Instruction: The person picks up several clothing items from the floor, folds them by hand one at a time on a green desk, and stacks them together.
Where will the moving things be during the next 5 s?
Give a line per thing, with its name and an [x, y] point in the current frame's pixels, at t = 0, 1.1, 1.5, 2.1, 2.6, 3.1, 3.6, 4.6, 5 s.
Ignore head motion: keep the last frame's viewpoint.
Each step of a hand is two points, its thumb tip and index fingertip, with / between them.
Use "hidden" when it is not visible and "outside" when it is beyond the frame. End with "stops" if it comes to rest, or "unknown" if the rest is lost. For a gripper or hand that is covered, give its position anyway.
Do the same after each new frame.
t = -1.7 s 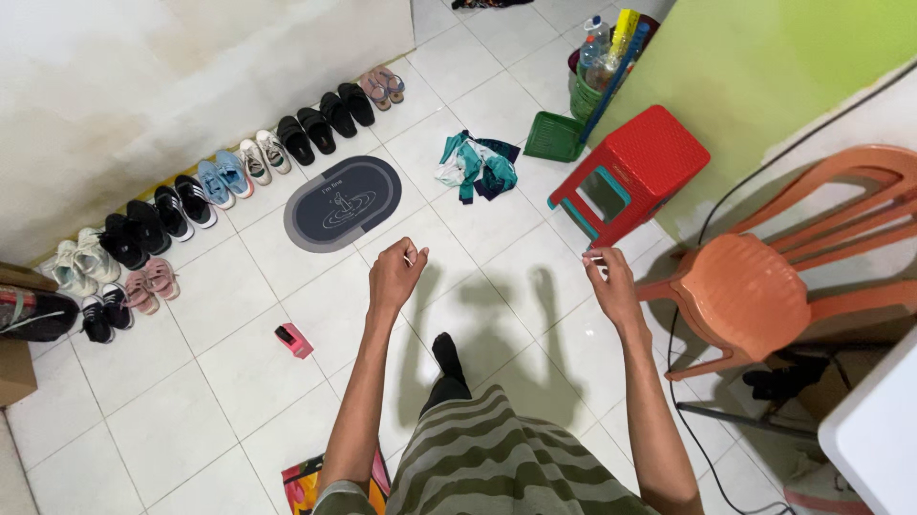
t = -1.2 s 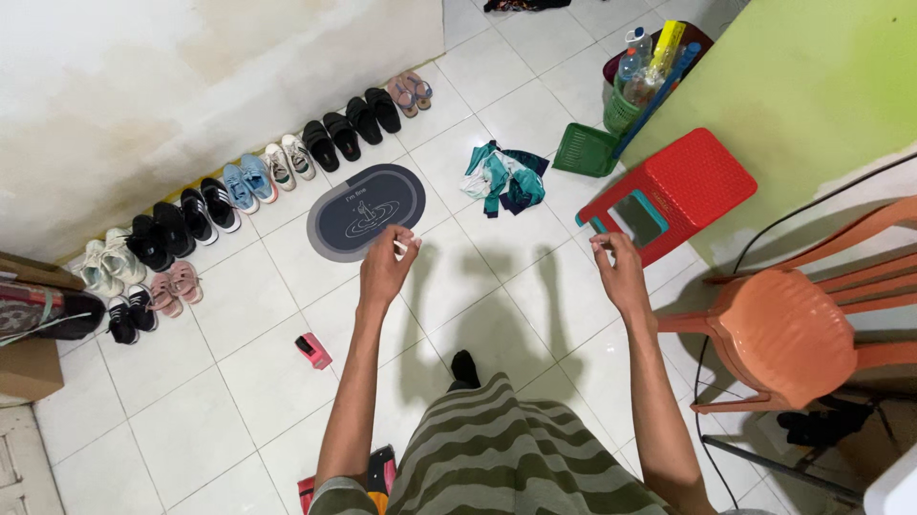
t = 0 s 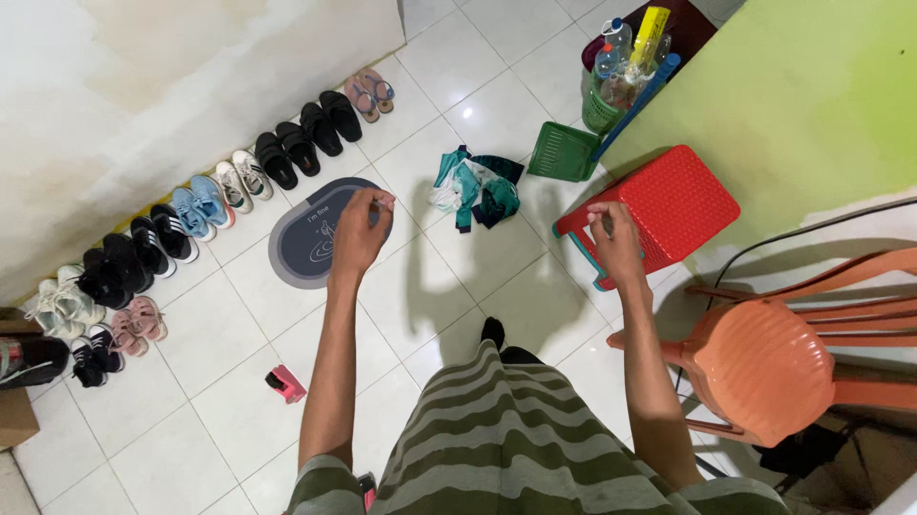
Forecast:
teal, white and navy jersey: [477, 187] [477, 187] [477, 187] [477, 187] [477, 187] [474, 173] [485, 175] [475, 121] [438, 114]
left hand: [392, 207]/[391, 202] [388, 46]/[385, 43] [363, 18]/[360, 2] [431, 94]/[425, 72] [456, 121]/[445, 96] [451, 116]/[446, 110] [462, 113]/[456, 110] [404, 13]/[408, 14] [365, 33]/[363, 26]
right hand: [592, 216]/[593, 211] [557, 79]/[559, 74] [536, 56]/[539, 52] [505, 105]/[509, 98] [498, 122]/[510, 101] [498, 130]/[504, 119] [494, 121]/[505, 102] outside/[476, 20] outside

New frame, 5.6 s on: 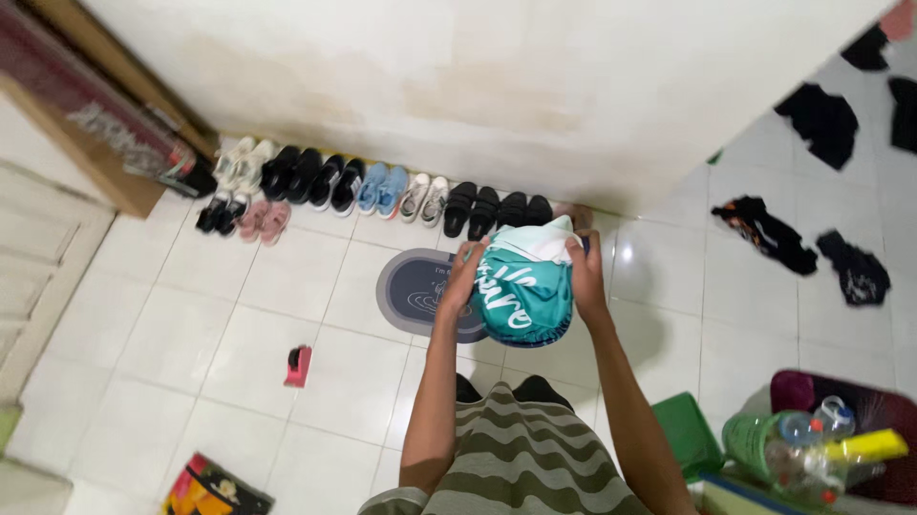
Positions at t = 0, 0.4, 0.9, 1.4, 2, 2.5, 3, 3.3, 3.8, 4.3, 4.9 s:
teal, white and navy jersey: [524, 283] [444, 267] [412, 230] [439, 180] [393, 166] [391, 190] [380, 236] [372, 279] [318, 257] [240, 316] [85, 474]
left hand: [485, 242]/[490, 246] [417, 229]/[413, 246] [392, 212]/[388, 217] [469, 224]/[391, 213] [397, 223]/[377, 232] [400, 241]/[394, 240] [380, 289]/[388, 286] [370, 352]/[370, 355] [373, 280]/[322, 302] [291, 320]/[269, 343] [163, 463]/[126, 495]
right hand: [571, 240]/[570, 238] [503, 209]/[511, 204] [456, 183]/[464, 174] [429, 165]/[428, 149] [411, 141]/[398, 135] [387, 179]/[379, 204] [373, 239]/[373, 254] [328, 216]/[326, 221] [316, 311]/[303, 330] [232, 303]/[208, 307] [134, 407]/[130, 401]

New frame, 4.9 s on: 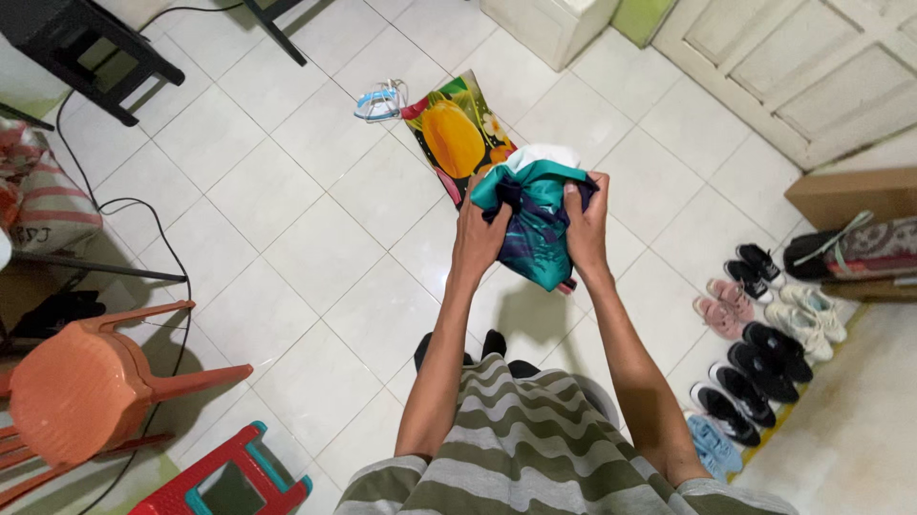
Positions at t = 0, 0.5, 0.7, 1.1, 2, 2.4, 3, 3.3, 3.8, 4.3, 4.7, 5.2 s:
teal, white and navy jersey: [534, 215] [447, 95] [414, 44] outside outside outside outside outside outside outside outside outside
left hand: [508, 200]/[500, 167] [429, 87]/[407, 52] [390, 36]/[373, 14] outside outside outside outside outside outside outside outside outside
right hand: [569, 183]/[577, 178] [473, 59]/[482, 59] [438, 8]/[448, 8] outside outside outside outside outside outside outside outside outside

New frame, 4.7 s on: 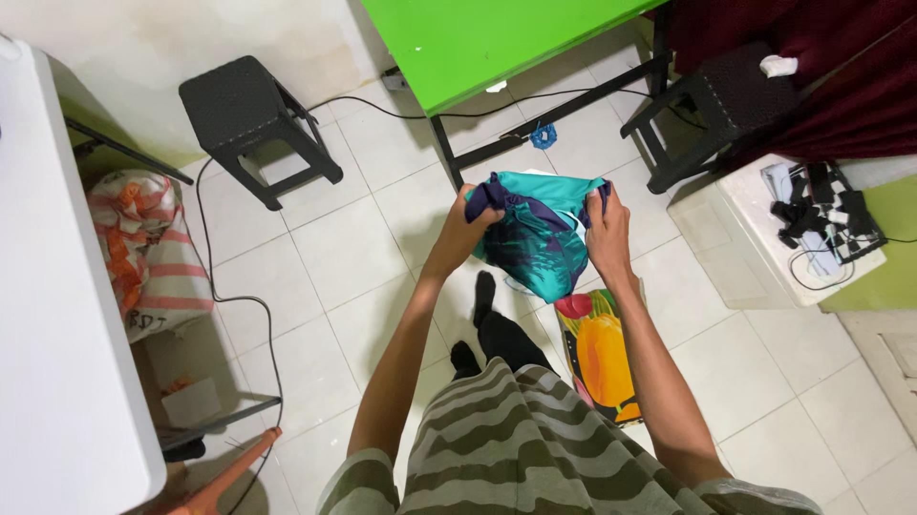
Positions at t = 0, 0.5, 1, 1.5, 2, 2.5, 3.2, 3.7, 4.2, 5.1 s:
teal, white and navy jersey: [537, 229] [562, 183] [624, 180] [675, 130] [716, 87] outside outside outside outside outside
left hand: [499, 210]/[487, 204] [528, 153]/[523, 142] [611, 145]/[596, 124] [681, 78]/[658, 36] [727, 21]/[701, 1] outside outside outside outside outside
right hand: [595, 187]/[592, 200] [630, 140]/[625, 155] [713, 154]/[698, 168] [779, 108]/[759, 126] [824, 60]/[809, 75] outside outside outside outside outside

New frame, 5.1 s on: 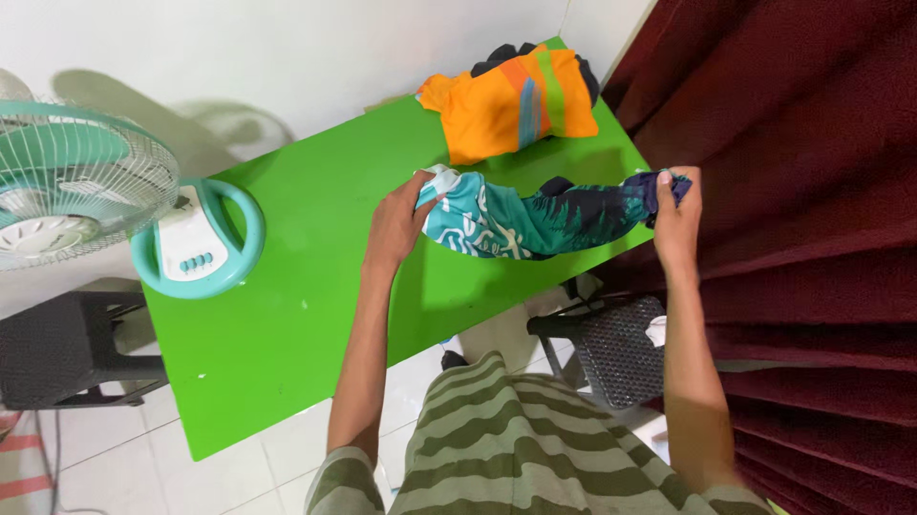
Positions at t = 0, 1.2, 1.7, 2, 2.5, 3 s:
teal, white and navy jersey: [533, 217] outside [472, 28] [476, 21] stops
left hand: [443, 198]/[433, 179] outside [471, 37]/[446, 12] [475, 35]/[446, 5] [473, 34]/[442, 4] [441, 36]/[420, 2]
right hand: [665, 174]/[665, 180] outside outside [499, 5]/outside [497, 15]/outside [502, 10]/outside

